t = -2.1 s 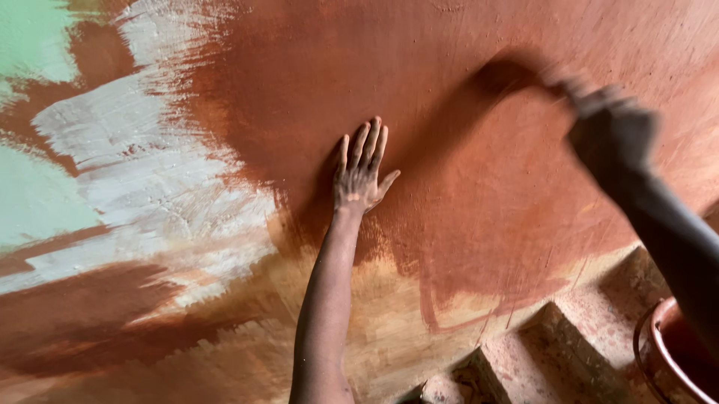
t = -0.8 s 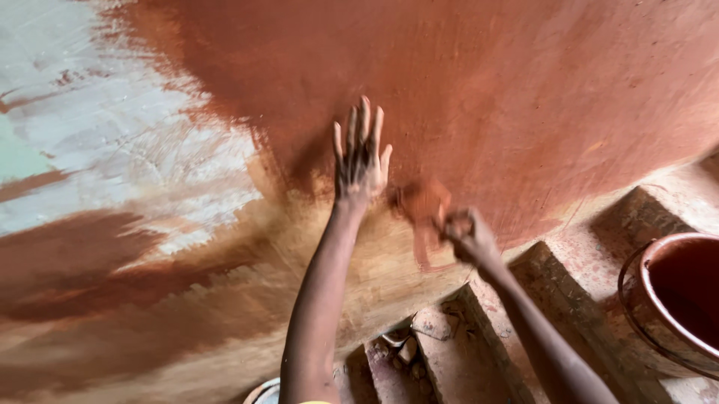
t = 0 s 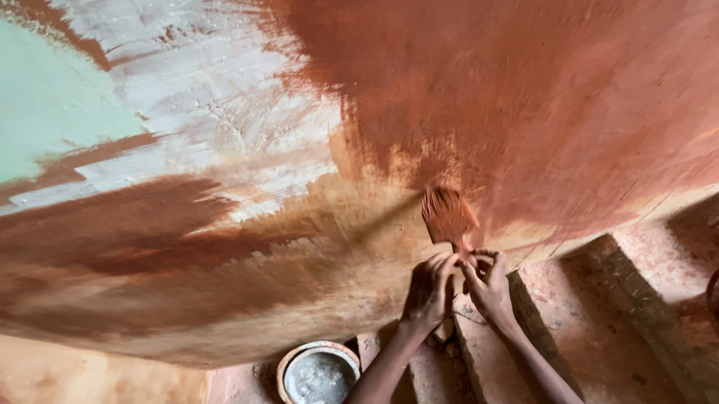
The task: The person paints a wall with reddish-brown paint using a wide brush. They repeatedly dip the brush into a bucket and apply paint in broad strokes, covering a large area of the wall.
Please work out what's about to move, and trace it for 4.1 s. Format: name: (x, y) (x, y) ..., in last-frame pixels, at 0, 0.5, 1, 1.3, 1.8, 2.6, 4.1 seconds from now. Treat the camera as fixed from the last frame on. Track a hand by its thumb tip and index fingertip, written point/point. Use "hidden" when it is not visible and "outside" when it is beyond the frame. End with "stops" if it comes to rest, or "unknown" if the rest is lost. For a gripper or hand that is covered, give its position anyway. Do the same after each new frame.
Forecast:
wide paintbrush: (454, 228) (410, 194) (386, 208) (364, 204) (366, 196) (333, 212) (275, 165)
left hand: (444, 268)/(451, 255) (422, 241)/(433, 221) (398, 252)/(390, 226) (381, 249)/(370, 223) (397, 244)/(386, 216) (339, 252)/(338, 243) (299, 186)/(308, 173)
right hand: (466, 261)/(480, 254) (432, 256)/(443, 236) (394, 256)/(406, 235) (392, 264)/(405, 245) (418, 234)/(433, 216) (371, 230)/(381, 176) (359, 158)/(370, 111)

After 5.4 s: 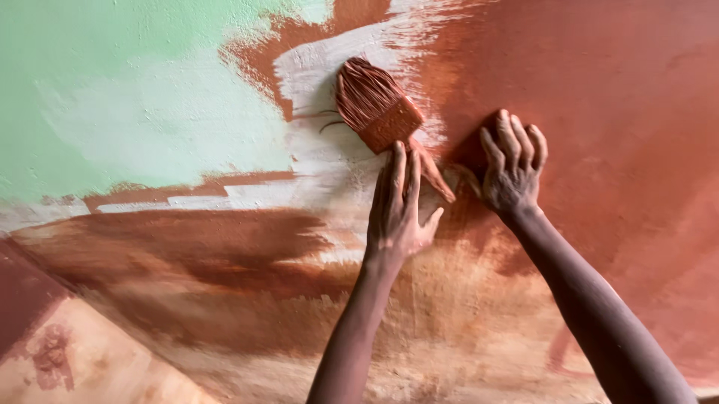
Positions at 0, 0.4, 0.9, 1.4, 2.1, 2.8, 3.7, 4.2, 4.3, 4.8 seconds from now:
wide paintbrush: (393, 127) (388, 133) (398, 153) (391, 210) (344, 128) (373, 229) (318, 123) (371, 204) (338, 136) (373, 221)
left hand: (445, 211)/(411, 154) (463, 173)/(419, 153) (425, 216)/(410, 179) (400, 274)/(400, 250) (369, 175)/(346, 158) (378, 291)/(371, 269) (283, 204)/(279, 151) (337, 227)/(330, 212) (299, 184)/(297, 144) (342, 230)/(335, 217)
right hand: (455, 164)/(486, 126) (460, 162)/(486, 129) (458, 163)/(482, 129) (467, 161)/(490, 127) (462, 163)/(482, 132) (463, 161)/(483, 129) (470, 159)/(491, 131) (461, 169)/(490, 130) (458, 171)/(491, 132) (461, 182)/(483, 143)

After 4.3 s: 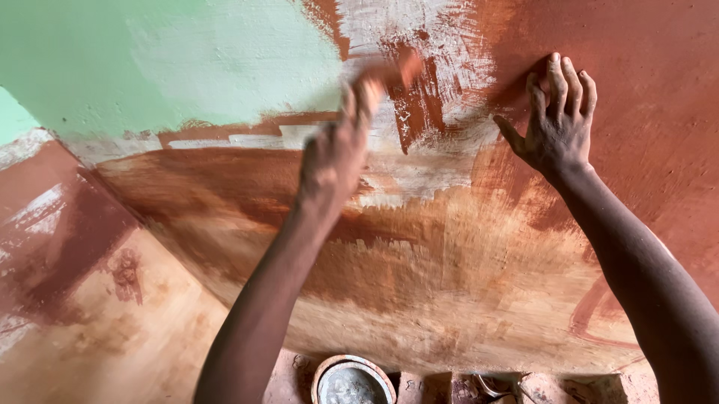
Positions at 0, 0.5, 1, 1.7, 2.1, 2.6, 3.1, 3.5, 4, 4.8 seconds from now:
wide paintbrush: (388, 76) (412, 165) (419, 158) (420, 168) (393, 81) (384, 55) (405, 149) (380, 76) (385, 93) (379, 87)
left hand: (347, 122)/(348, 82) (382, 172)/(376, 160) (386, 175)/(396, 157) (379, 189)/(393, 181) (367, 132)/(386, 108) (361, 106)/(372, 81) (372, 165)/(373, 159) (338, 115)/(337, 99) (375, 127)/(373, 113) (361, 127)/(376, 99)
right hand: (500, 124)/(540, 84) (502, 135)/(530, 95) (495, 141)/(518, 103) (468, 160)/(503, 90) (463, 162)/(502, 92) stops

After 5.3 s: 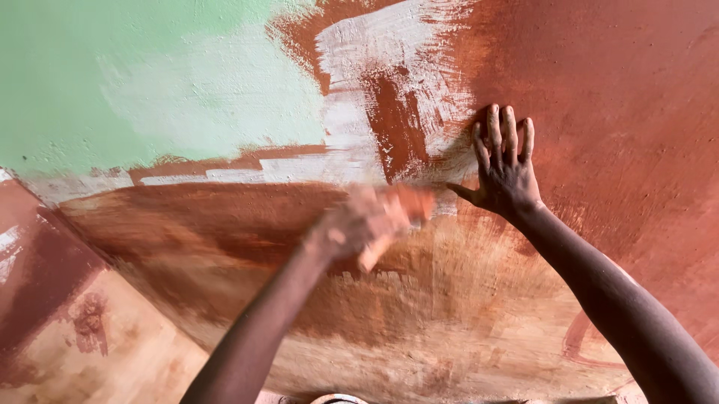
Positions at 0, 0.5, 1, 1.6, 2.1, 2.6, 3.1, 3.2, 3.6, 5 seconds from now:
wide paintbrush: (400, 213) (411, 192) (383, 109) (367, 95) (383, 132) (433, 250) (450, 247) (473, 260) (582, 327) outside
left hand: (402, 232)/(413, 223) (409, 213)/(413, 216) (376, 151)/(392, 134) (361, 128)/(371, 112) (364, 159)/(378, 139) (415, 260)/(426, 254) (450, 254)/(455, 248) (465, 281)/(462, 272) (575, 335)/(563, 322) outside
right hand: (449, 192)/(480, 122) (450, 192)/(480, 122) (451, 187)/(483, 120) (454, 195)/(473, 132) (470, 204)/(481, 134) (468, 208)/(479, 136) (448, 249)/(444, 218) (470, 268)/(458, 249) (592, 319)/(586, 299) outside

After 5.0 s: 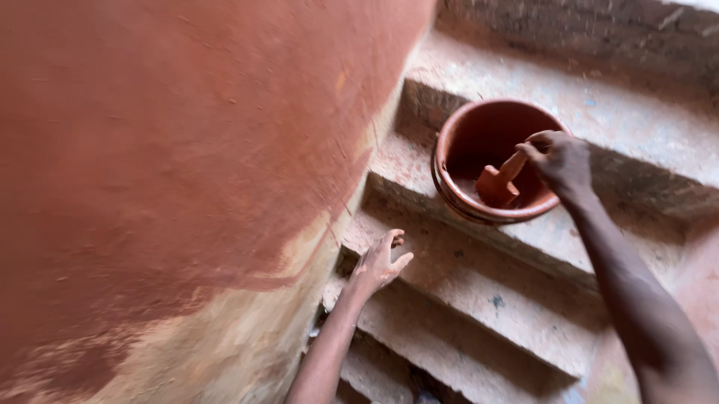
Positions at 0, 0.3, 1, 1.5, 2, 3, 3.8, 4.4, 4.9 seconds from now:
wide paintbrush: (503, 177) (502, 152) (75, 361) outside outside outside hidden outside outside
left hand: (408, 257)/(398, 231) (386, 261)/(374, 237) (146, 355)/(106, 309) outside outside outside unknown
right hand: (522, 150)/(530, 143) (523, 113)/(535, 107) (32, 349)/outside outside outside outside outside outside outside

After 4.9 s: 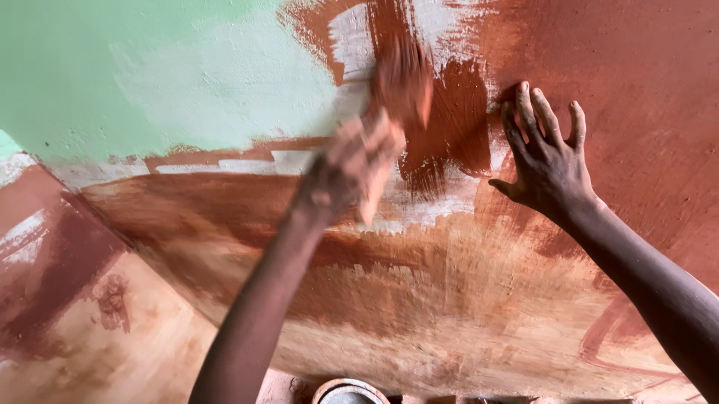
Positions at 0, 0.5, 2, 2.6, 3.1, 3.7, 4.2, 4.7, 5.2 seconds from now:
wide paintbrush: (395, 118) (419, 183) (428, 162) (423, 141) outside outside (444, 170) (423, 117) (399, 23)
left hand: (370, 150)/(394, 141) (422, 191)/(428, 185) (413, 166)/(448, 156) (406, 148)/(444, 144) (382, 39)/(403, 30) (405, 0)/outside (437, 173)/(437, 173) (416, 142)/(433, 131) (391, 49)/(413, 32)
right hand: (491, 188)/(508, 106) (487, 187)/(507, 105) (517, 125)/(544, 15) (531, 74)/outside (539, 57)/outside (538, 58)/outside (538, 61)/outside (536, 61)/outside (538, 57)/outside

